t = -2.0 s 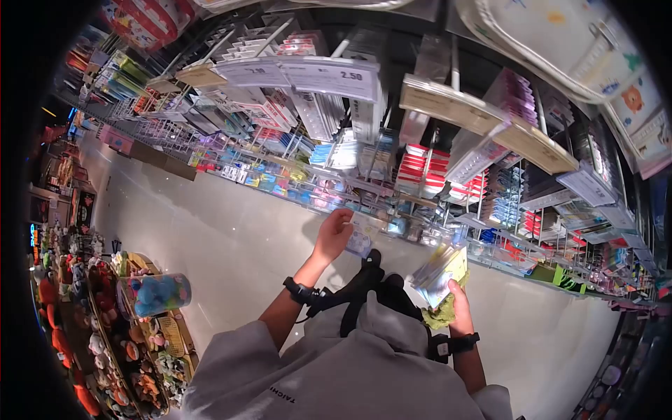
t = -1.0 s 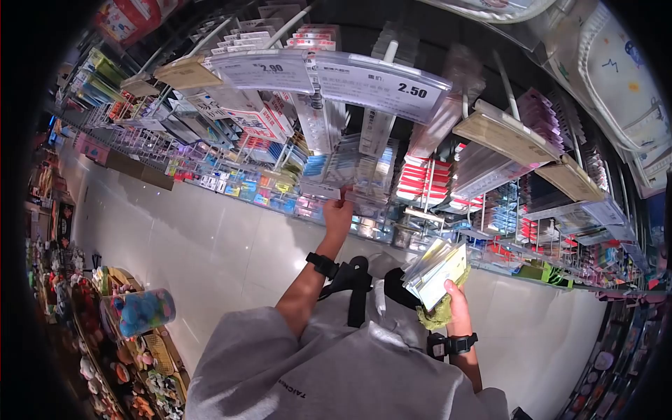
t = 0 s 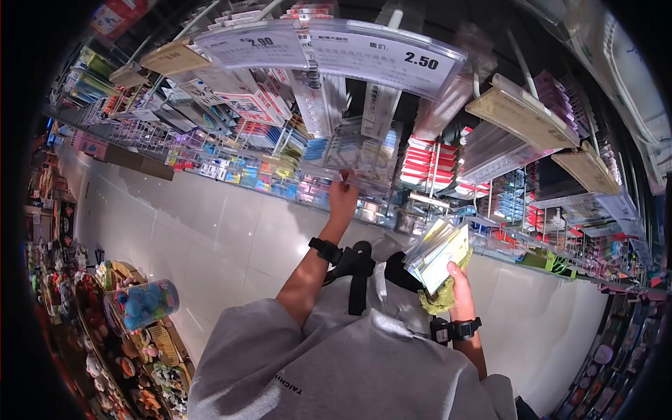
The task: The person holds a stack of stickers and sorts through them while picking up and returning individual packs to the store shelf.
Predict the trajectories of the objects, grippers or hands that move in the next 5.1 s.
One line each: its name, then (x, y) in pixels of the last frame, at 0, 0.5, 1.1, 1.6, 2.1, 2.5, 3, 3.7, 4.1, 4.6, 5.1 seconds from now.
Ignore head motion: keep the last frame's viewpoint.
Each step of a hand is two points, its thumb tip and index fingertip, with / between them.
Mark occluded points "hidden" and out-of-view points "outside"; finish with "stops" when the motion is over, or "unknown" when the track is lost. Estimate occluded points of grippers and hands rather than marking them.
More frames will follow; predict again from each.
stack of sticker packs: (438, 255) (439, 256) (440, 258) (440, 256) (444, 257) (446, 256) (447, 261) (447, 274) (445, 281) (442, 279) (437, 277)
green cloth: (439, 298) (439, 299) (439, 300) (440, 299) (441, 301) (442, 300) (445, 303) (447, 308) (450, 315) (448, 313) (445, 307)
white and blue sticker pack: hidden hidden hidden hidden hidden hidden hidden hidden hidden (442, 260) (431, 248)
left hand: (358, 178)/(356, 174) (360, 183)/(360, 172) (362, 184)/(361, 175) (366, 184)/(368, 172) (360, 182)/(364, 173) (360, 177)/(364, 167) (361, 186)/(354, 178) (446, 259)/(448, 246) (445, 262)/(446, 255) (448, 253)/(442, 245) (426, 238)/(420, 229)
right hand: (451, 265)/(442, 250) (453, 265)/(443, 252) (452, 266)/(447, 252) (451, 265)/(447, 253) (457, 266)/(447, 257) (457, 266)/(452, 254) (459, 272)/(453, 253) (453, 288)/(442, 259) (452, 296)/(446, 263) (451, 290)/(444, 262) (446, 285)/(444, 257)

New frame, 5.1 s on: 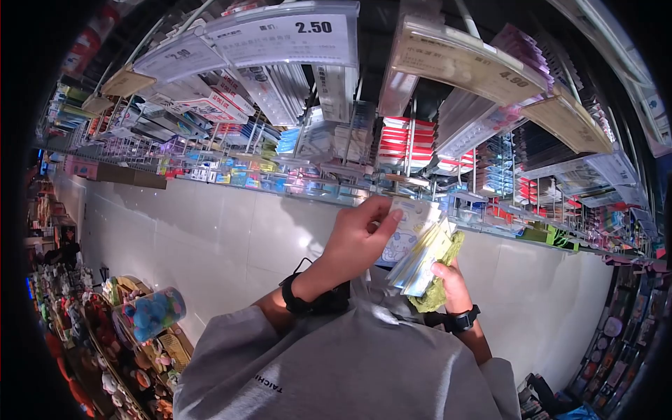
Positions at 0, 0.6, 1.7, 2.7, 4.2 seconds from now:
stack of sticker packs: (422, 259) (429, 260) (427, 262) (426, 247) (414, 264)
green cloth: (434, 291) (436, 290) (441, 289) (442, 278) (431, 288)
white and blue sticker pack: (406, 230) (407, 234) (345, 172) hidden hidden
left hand: (399, 220)/(393, 211) (399, 223)/(404, 214) (336, 168)/(340, 157) (389, 223)/(387, 215) (335, 171)/(335, 166)

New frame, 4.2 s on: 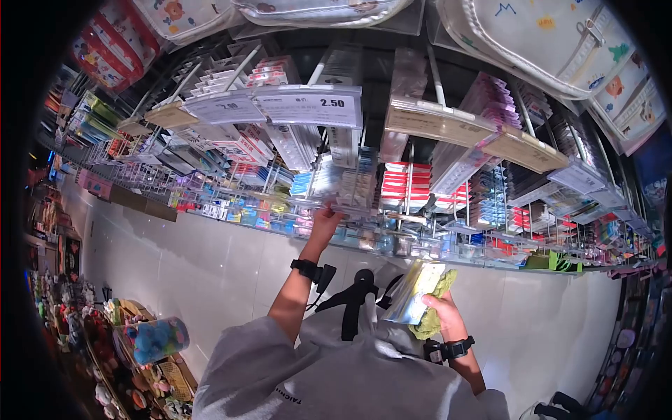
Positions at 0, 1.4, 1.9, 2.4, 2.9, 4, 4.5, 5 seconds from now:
stack of sticker packs: (415, 293) (424, 279) (423, 267) (426, 280) (412, 288) (420, 291) (419, 295) (419, 297)
green cloth: (432, 314) (441, 302) (438, 296) (442, 299) (434, 306) (439, 310) (438, 314) (440, 315)
white and blue sticker pack: hidden hidden (424, 255) (353, 222) (350, 212) (353, 211) (353, 202) hidden
left hand: (342, 212)/(342, 207) (416, 268)/(420, 258) (417, 250)/(413, 243) (338, 223)/(332, 212) (337, 216)/(338, 210) (340, 210)/(341, 203) (342, 200)/(342, 198) (362, 210)/(353, 198)
right hand: (422, 299)/(424, 276) (430, 288)/(432, 261) (430, 279)/(428, 255) (435, 285)/(432, 262) (422, 295)/(421, 270) (428, 297)/(430, 272) (428, 301)/(428, 276) (427, 305)/(428, 274)

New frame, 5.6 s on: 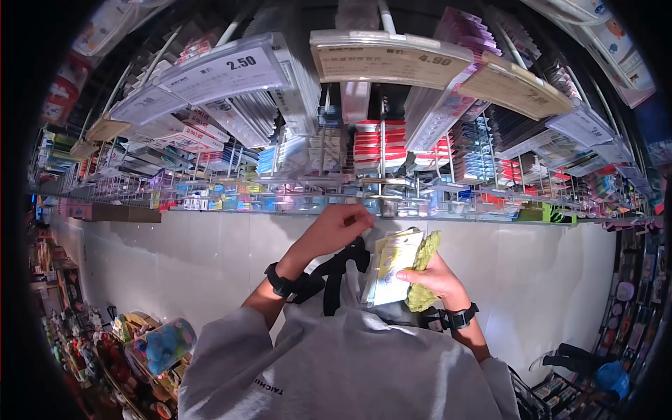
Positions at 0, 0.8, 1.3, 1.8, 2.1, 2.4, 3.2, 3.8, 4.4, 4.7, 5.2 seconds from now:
stack of sticker packs: (393, 268) (380, 276) (381, 272) (385, 266) (385, 265) (384, 265) (384, 261) (383, 258) (390, 267) (376, 274) (371, 280)
green cloth: (422, 283) (412, 283) (415, 278) (419, 275) (418, 276) (417, 276) (416, 274) (416, 272) (419, 280) (407, 284) (404, 286)
white and blue sticker pack: hidden (382, 233) (378, 217) (320, 214) (328, 189) (330, 190) (322, 177) hidden hidden hidden hidden
left hand: (371, 223)/(370, 224) (378, 225)/(377, 219) (364, 212)/(364, 215) (312, 207)/(305, 217) (316, 183)/(318, 182) (316, 186)/(317, 179) (321, 174)/(317, 182) (318, 169)/(318, 164) (336, 214)/(337, 209) (372, 237)/(375, 241) (351, 248)/(359, 241)
right hand: (399, 276)/(397, 243) (386, 278)/(382, 244) (389, 274)/(384, 241) (394, 272)/(391, 241) stops

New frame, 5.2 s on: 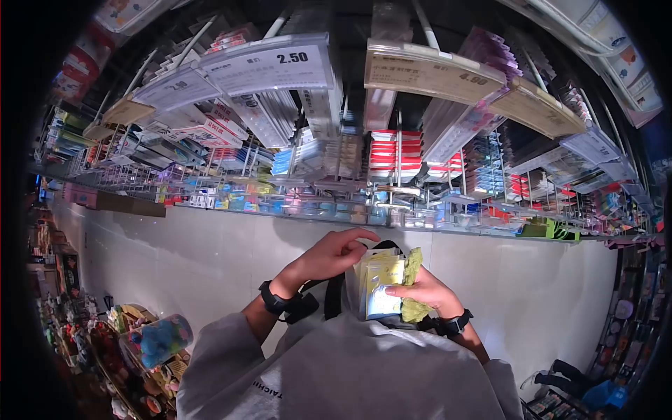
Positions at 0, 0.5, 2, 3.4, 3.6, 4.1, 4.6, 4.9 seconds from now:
stack of sticker packs: (381, 286) (385, 290) (386, 291) (407, 253) (409, 254) (406, 254) (406, 256) (398, 253)
white and blue sticker pack: hidden (343, 240) (340, 182) hidden hidden hidden hidden hidden
yellow and blue sticker pack: hidden hidden hidden (343, 205) (343, 193) (340, 185) hidden hidden
left hand: (364, 253)/(372, 246) (342, 230)/(347, 227) (332, 177)/(333, 173) (333, 200)/(334, 194) (329, 192)/(330, 188) (327, 191)/(327, 184) (334, 186)/(330, 182) (379, 231)/(384, 238)
right hand: (389, 293)/(382, 267) (393, 297)/(384, 276) (395, 299)/(389, 279) (414, 257)/(413, 245) (417, 259)/(414, 248) (415, 258)/(414, 247) (415, 260)/(412, 249) (408, 255)/(407, 242)

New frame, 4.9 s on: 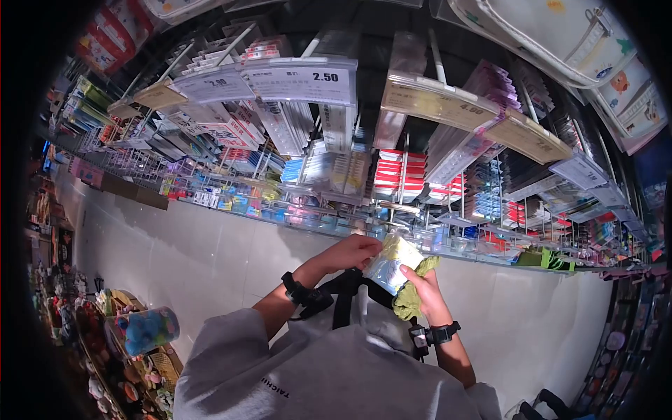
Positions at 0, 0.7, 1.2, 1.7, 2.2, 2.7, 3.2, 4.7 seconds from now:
stack of sticker packs: (395, 267) (404, 259) (398, 254) (388, 253) (393, 252) (402, 252) (394, 253) (400, 253)
green cloth: (411, 295) (419, 290) (415, 285) (406, 281) (411, 285) stops
yellow and blue sticker pack: (388, 258) (340, 198) (347, 190) hidden hidden hidden hidden hidden
yellow and blue sticker pack: hidden hidden hidden (379, 246) (349, 228) (344, 187) hidden hidden
left hand: (378, 244)/(382, 252) (332, 202)/(335, 196) (337, 194)/(335, 186) (373, 233)/(378, 236) (339, 223)/(343, 223) (334, 191)/(334, 188) (351, 228)/(351, 227) (334, 194)/(331, 189)
right hand: (404, 270)/(404, 258) (413, 263)/(411, 254) (406, 257)/(406, 249) (396, 254)/(395, 244) (402, 257)/(403, 247) (410, 258)/(411, 247) stops

